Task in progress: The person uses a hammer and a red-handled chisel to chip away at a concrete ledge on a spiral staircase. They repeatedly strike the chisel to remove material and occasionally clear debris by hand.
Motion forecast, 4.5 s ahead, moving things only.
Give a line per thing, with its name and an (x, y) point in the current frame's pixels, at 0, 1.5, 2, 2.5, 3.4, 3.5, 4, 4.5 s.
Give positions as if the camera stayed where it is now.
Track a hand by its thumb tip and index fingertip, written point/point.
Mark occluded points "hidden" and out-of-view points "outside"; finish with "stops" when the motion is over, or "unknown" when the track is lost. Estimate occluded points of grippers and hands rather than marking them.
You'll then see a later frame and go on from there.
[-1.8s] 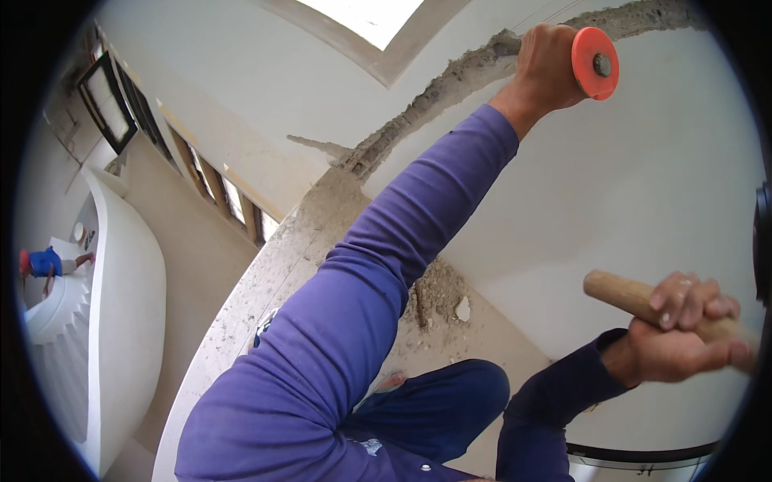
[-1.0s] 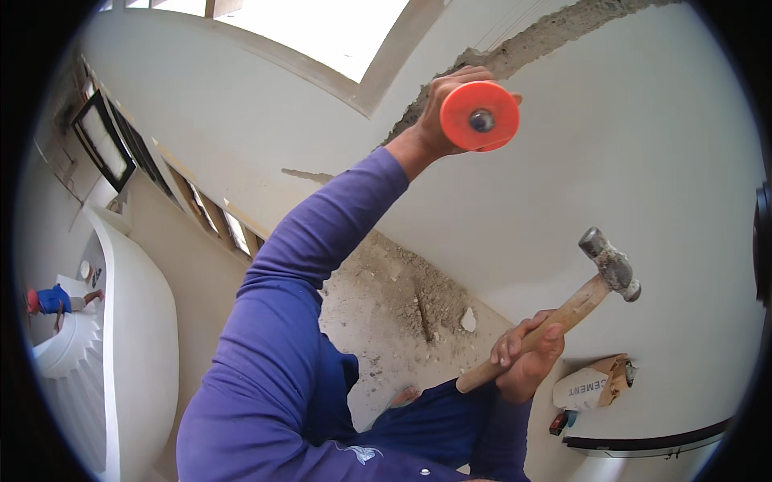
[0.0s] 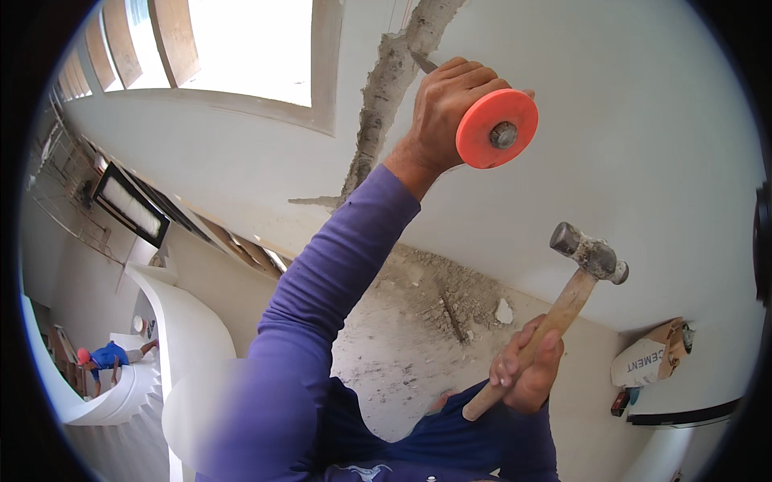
chisel with red handle and round guard: (487, 124) (514, 73) (495, 62) (492, 57) (416, 22) (447, 7) (465, 12) (475, 22)
wooden-handled ball-peen hammer: (562, 313) (543, 314) (550, 317) (602, 357) (557, 81) hidden hidden hidden
left hand: (524, 106)/(505, 107) (528, 67)/(516, 56) (515, 50)/(500, 55) (511, 44)/(494, 37) outside outside (481, 4)/(471, 2) (485, 11)/(475, 14)
right hand: (563, 332)/(526, 339) (543, 334)/(510, 340) (551, 341)/(516, 340) (582, 400)/(564, 335) (531, 125)/(566, 160) (741, 132)/(682, 187) unknown

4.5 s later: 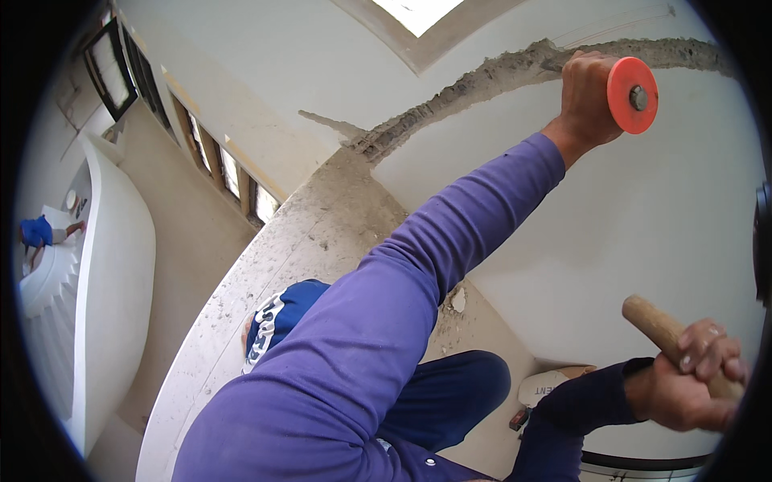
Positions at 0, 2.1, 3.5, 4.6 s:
chisel with red handle and round guard: (621, 93) (612, 123) (503, 16) hidden
wooden-handled ball-peen hammer: (724, 386) (612, 266) (579, 246) hidden
left hand: (632, 92)/(628, 90) (623, 125)/(616, 116) (531, 7)/(526, 26) (539, 55)/(532, 30)

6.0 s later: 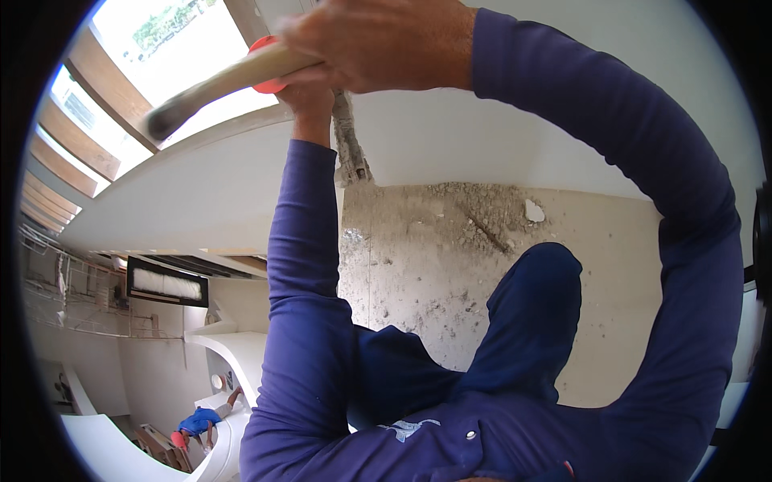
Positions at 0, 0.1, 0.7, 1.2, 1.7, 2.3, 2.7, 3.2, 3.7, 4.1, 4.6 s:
chisel with red handle and round guard: (268, 51) (277, 54) (334, 68) (377, 83) (391, 74) (391, 85) (384, 74) (377, 54) (375, 32) (353, 19) (359, 13)
wooden-handled ball-peen hammer: (253, 70) (297, 68) (199, 50) (451, 36) (542, 137) (502, 145) (498, 119) (566, 126) (601, 125) (583, 48) (535, 52)
left hand: (314, 43)/(295, 36) (309, 45)/(288, 38) (318, 44)/(290, 35) (397, 78)/(389, 70) (399, 49)/(388, 62) (397, 56)/(387, 71) (393, 48)/(383, 61) (387, 42)/(376, 43) (381, 24)/(370, 19) (368, 15)/(361, 14) (374, 8)/(366, 8)
right hand: (291, 64)/(319, 54) (330, 60)/(353, 52) (277, 59)/(313, 52) (430, 72)/(449, 72) (542, 154)/(522, 164) (480, 166)/(482, 155) (484, 138)/(486, 145) (522, 142)/(511, 132) (625, 120)/(570, 88) (569, 27)/(529, 45) (494, 28)/(489, 41)

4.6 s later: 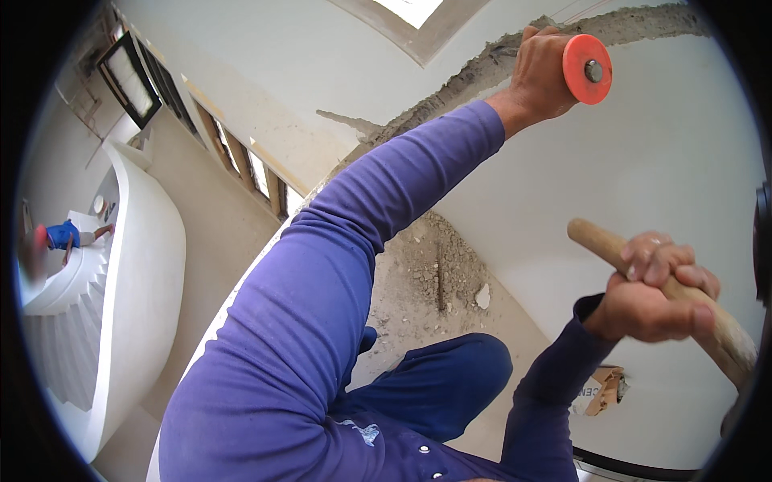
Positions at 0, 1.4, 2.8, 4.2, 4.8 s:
chisel with red handle and round guard: (578, 67) outside (433, 27) hidden (448, 3)
wooden-handled ball-peen hammer: (688, 299) (589, 279) (549, 1) outside (626, 222)
left hand: (590, 79)/(588, 73) outside (482, 11)/(480, 7) (509, 34)/(507, 18) outside/(477, 7)
right hand: (696, 274)/(668, 246) (587, 290)/(552, 288) (588, 49)/outside (582, 66)/(569, 52) (612, 218)/(587, 243)

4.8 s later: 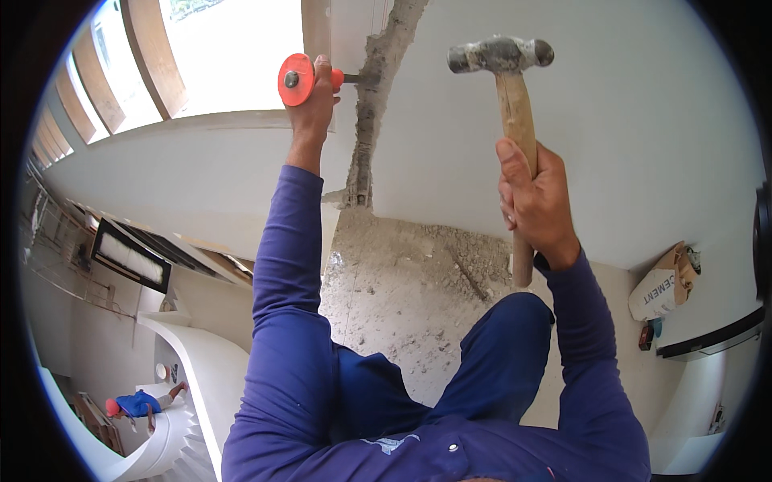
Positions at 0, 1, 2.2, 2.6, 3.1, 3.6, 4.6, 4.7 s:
chisel with red handle and round guard: (308, 80) (305, 75) hidden (325, 79) (352, 74) (372, 69) (328, 66) (326, 59)
wooden-handled ball-peen hammer: (519, 133) (496, 184) (84, 120) (175, 27) (340, 40) (400, 73) (425, 73) (482, 107)
left hand: (323, 60)/(329, 64) (312, 49)/(330, 55) (349, 67)/(325, 55) (367, 50)/(336, 43) (371, 55)/(354, 48) (390, 48)/(380, 47) (359, 55)/(349, 50) (344, 55)/(342, 51)
right hand: (500, 141)/(505, 173) (487, 199)/(479, 217) (222, 91)/(268, 67) (290, 62)/(346, 53) (343, 91)/(368, 47) (423, 90)/(463, 77) (434, 114)/(463, 112) (464, 135)/(481, 149)

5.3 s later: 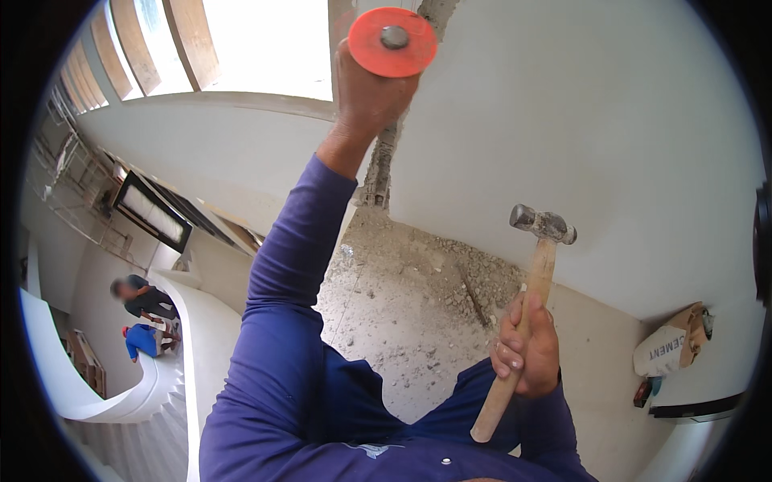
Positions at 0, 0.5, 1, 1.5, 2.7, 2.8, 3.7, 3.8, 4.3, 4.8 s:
chisel with red handle and round guard: (392, 49) (483, 77) (450, 50) (446, 44) (420, 51) (428, 49) (426, 44) (437, 38) (434, 37) (429, 25)
wooden-handled ball-peen hammer: (536, 293) (552, 302) (690, 213) (677, 167) (526, 82) (569, 69) (548, 20) (724, 136) (682, 136) (682, 120)
left hand: (416, 54)/(413, 45) (499, 68)/(492, 68) (462, 45)/(452, 38) (460, 36)/(452, 31) (439, 38)/(428, 30) (441, 40)/(430, 31) (436, 30)/(430, 27) (446, 30)/(440, 27) (445, 29)/(441, 27) (439, 14)/(429, 16)
right hand: (541, 293)/(519, 319) (565, 298)/(539, 323) (668, 229)/(629, 198) (668, 139)/(615, 123) (517, 98)/(535, 139) (538, 93)/(549, 142) (524, 48)/(540, 102) unknown

